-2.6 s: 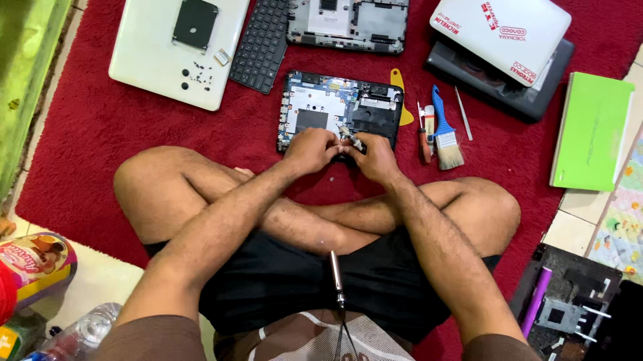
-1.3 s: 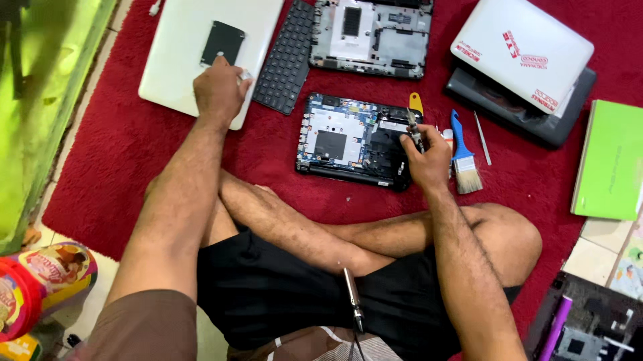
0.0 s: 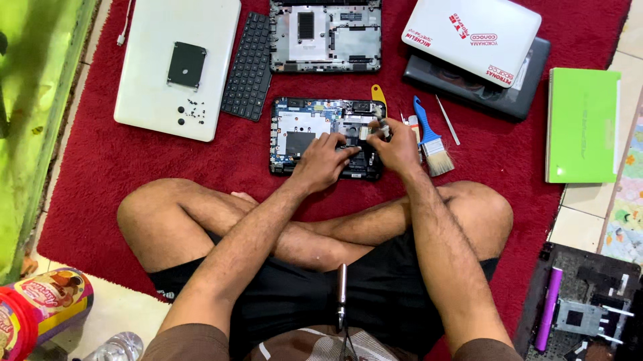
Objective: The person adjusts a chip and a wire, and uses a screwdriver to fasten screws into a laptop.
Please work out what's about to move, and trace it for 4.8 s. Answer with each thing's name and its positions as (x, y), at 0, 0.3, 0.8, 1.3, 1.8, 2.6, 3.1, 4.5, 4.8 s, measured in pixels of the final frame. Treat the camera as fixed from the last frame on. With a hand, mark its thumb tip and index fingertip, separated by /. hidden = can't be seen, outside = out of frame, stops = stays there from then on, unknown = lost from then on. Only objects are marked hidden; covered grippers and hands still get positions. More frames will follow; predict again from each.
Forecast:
black and silver screwdriver: (383, 127) (377, 127) (360, 139) (358, 141) (354, 146) (356, 149) (360, 143) (365, 154) (365, 156)
small silver wireless chip: (364, 132) (358, 136) (345, 151) stops
left hand: (349, 160)/(357, 149) (344, 166)/(346, 157) (336, 171)/(339, 167) (335, 169)/(337, 165) (335, 170)/(337, 166) (337, 169)/(339, 165) (336, 170)/(342, 150) stops
right hand: (369, 138)/(369, 126) (366, 141)/(364, 130) (350, 154)/(350, 144) (350, 155)/(349, 145) (350, 157)/(349, 147) (349, 160)/(352, 154) (351, 159)/(352, 153) (349, 171)/(350, 158) (347, 172)/(347, 163)

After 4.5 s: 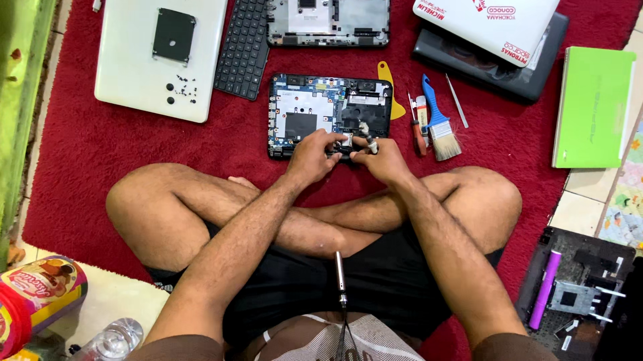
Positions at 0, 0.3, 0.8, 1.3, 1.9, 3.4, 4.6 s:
black and silver screwdriver: (369, 138) (368, 141) (353, 155) (363, 145) (384, 122) (381, 102) (376, 114)
left hand: (339, 157)/(344, 140) (340, 157)/(347, 136) (339, 158)/(340, 152) (340, 162)/(341, 148) (342, 155)/(345, 144) (185, 75)/(182, 75) (331, 105)/(327, 102)
right hand: (351, 156)/(352, 143) (349, 157)/(349, 148) (355, 161)/(353, 159) (354, 157)/(352, 152) (372, 131)/(376, 115) (377, 109)/(380, 94) (369, 114)/(376, 106)

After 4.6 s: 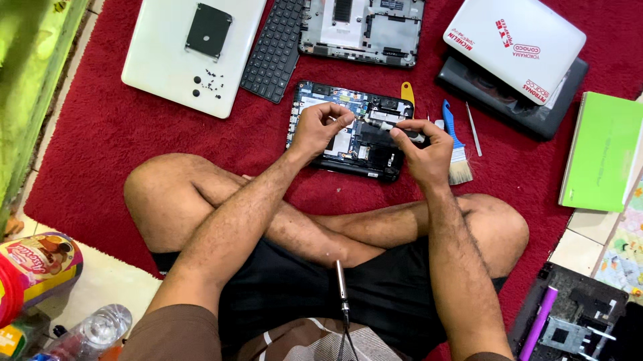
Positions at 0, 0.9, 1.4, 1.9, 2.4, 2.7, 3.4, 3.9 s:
black and silver screwdriver: (398, 130) (401, 124) (396, 127) (396, 124) (392, 125) (391, 126) (411, 129) (383, 138)
left hand: (355, 116)/(350, 113) (363, 132)/(360, 112) (359, 119)/(356, 113) (218, 64)/(216, 64) (222, 92)/(216, 91) (215, 76)/(212, 75) (352, 175)/(360, 157) (350, 165)/(362, 156)
right hand: (391, 130)/(399, 123) (417, 122)/(413, 125) (409, 123)/(408, 126) (406, 121)/(407, 126) (404, 122)/(405, 126) (402, 121)/(402, 127) (394, 133)/(400, 131) (370, 154)/(378, 144)

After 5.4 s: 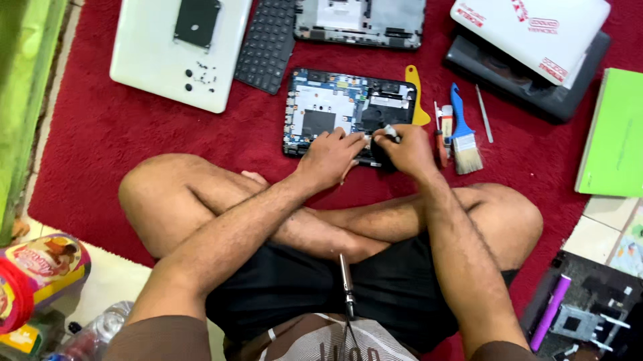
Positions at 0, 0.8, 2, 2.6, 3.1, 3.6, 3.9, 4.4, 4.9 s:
black and silver screwdriver: (389, 132) (414, 116) (407, 107) (407, 97) (405, 95) (405, 94) (409, 89) (383, 87) (371, 91)
left hand: (355, 164)/(366, 140) (252, 87)/(253, 85) (234, 68)/(238, 71) (352, 98)/(351, 95) (350, 94)/(348, 90) (349, 96)/(347, 91) (343, 88)/(343, 90) (333, 128)/(349, 113) (334, 129)/(350, 114)
right hand: (377, 140)/(377, 133) (409, 101)/(405, 97) (413, 92)/(439, 74) (410, 93)/(442, 83) (407, 91)/(438, 85) (401, 92)/(436, 86) (412, 84)/(440, 79) (377, 82)/(391, 74) (363, 90)/(374, 83)

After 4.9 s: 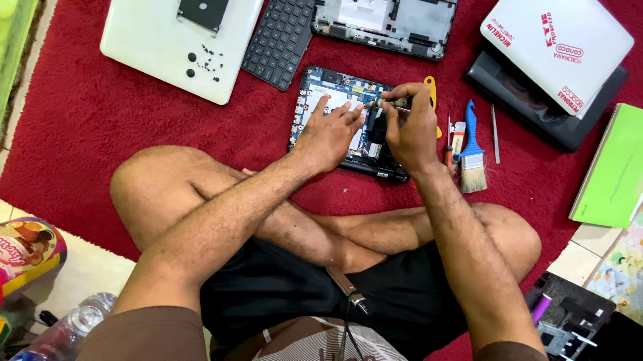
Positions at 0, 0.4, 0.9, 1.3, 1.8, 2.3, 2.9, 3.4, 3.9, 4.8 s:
black and silver screwdriver: (393, 103) (375, 93) (373, 99) (368, 98) (370, 96) (372, 95) (371, 99) (385, 97) (374, 119) (360, 99)
tiny screw: hidden hidden hidden hidden hidden hidden hidden hidden (330, 107) (313, 86)
left hand: (345, 135)/(362, 119) (343, 139)/(365, 117) (349, 146)/(362, 122) (356, 152)/(361, 122) (319, 125)/(326, 114) (227, 72)/(218, 70) (219, 58)/(214, 63) (300, 78)/(296, 90) (327, 109)/(330, 107) (313, 86)/(314, 86)
right hand: (384, 100)/(398, 96) (369, 92)/(380, 87) (379, 97)/(364, 77) (368, 102)/(354, 72) (370, 99)/(374, 91) (369, 98)/(370, 82) (371, 97)/(372, 80) (379, 99)/(385, 92) (381, 121)/(388, 116) (359, 102)/(366, 96)

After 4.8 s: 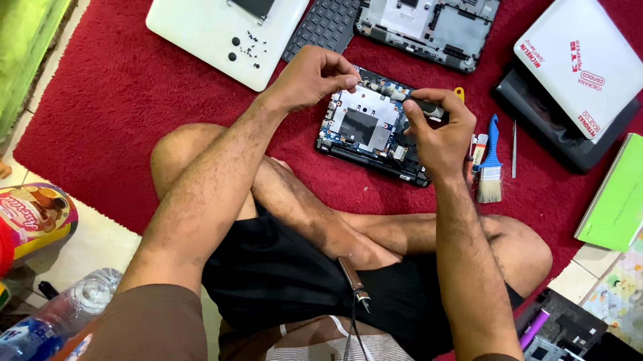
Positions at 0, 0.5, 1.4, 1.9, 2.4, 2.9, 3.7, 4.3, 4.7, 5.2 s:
black and silver screwdriver: (407, 98) (375, 93) (342, 76) hidden hidden hidden (437, 129) (430, 133) stops
tiny screw: (360, 81) (339, 90) hidden hidden hidden hidden hidden hidden hidden hidden
tiny screw: hidden hidden hidden hidden hidden hidden (368, 82) (368, 93) (387, 108) (384, 115)
left hand: (361, 82)/(360, 82) (328, 98)/(339, 95) (308, 66)/(316, 65) (259, 57)/(258, 56) (270, 55)/(264, 60) outside/(248, 7) (354, 85)/(370, 84) (362, 93)/(370, 92) (387, 105)/(386, 103) (384, 114)/(381, 114)
right hand: (405, 101)/(413, 96) (374, 92)/(380, 86) (337, 77)/(349, 69) (355, 80)/(330, 52) (355, 84)/(339, 60) (352, 84)/(343, 63) (451, 140)/(451, 131) (445, 142)/(446, 133) (438, 139)/(442, 130) (433, 140)/(439, 132)

